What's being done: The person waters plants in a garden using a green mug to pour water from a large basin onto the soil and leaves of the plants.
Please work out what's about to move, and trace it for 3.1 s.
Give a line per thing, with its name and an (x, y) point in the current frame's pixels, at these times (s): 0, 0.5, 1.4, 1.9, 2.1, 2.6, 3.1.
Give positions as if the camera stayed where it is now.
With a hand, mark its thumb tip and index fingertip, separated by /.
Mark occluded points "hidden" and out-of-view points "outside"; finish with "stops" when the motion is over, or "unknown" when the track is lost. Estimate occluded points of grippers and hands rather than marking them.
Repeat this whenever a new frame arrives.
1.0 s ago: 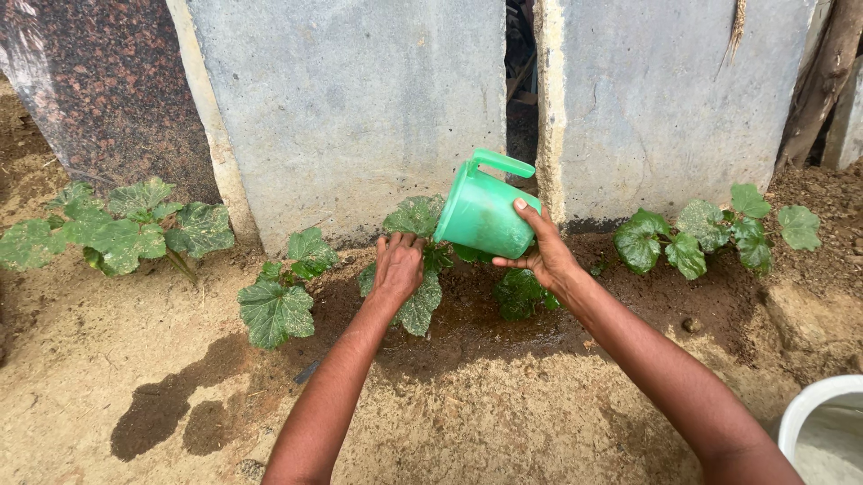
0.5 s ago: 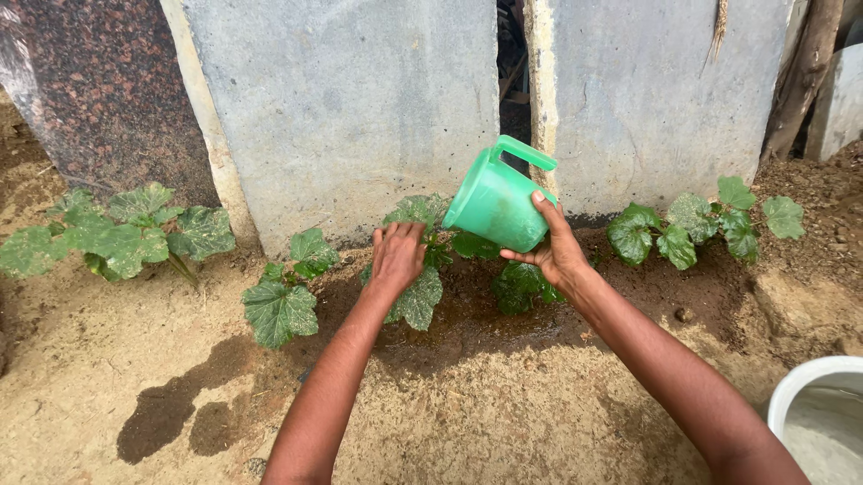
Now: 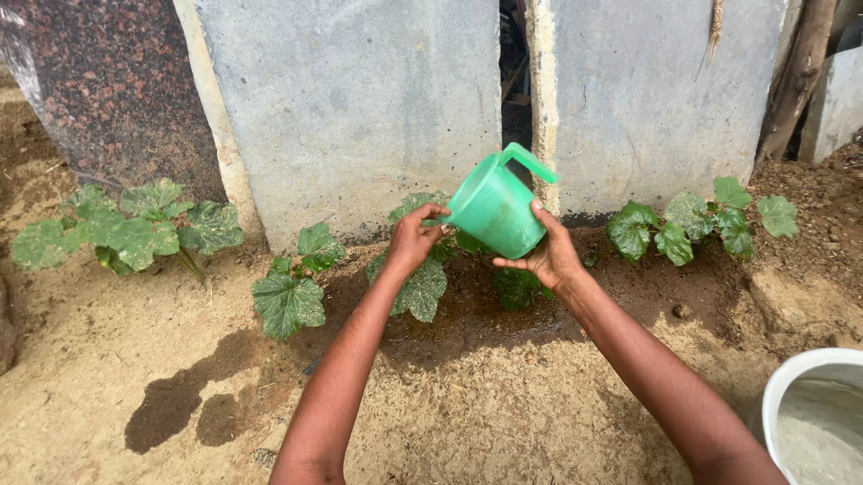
green plastic mug: (496, 209) (490, 207) (493, 199) (483, 196) (486, 195) (489, 198) (488, 184)
left hand: (445, 229)/(449, 213) (433, 215)/(437, 207) (429, 224)/(430, 204) (399, 254)/(399, 228) (399, 255)/(394, 230) (409, 259)/(402, 237) (408, 258)/(401, 238)
right hand: (535, 204)/(525, 206) (530, 210)/(542, 180) (500, 170)/(514, 176) (481, 186)/(503, 187) (479, 186)/(504, 186) (473, 177)/(492, 169) (469, 167)/(489, 150)

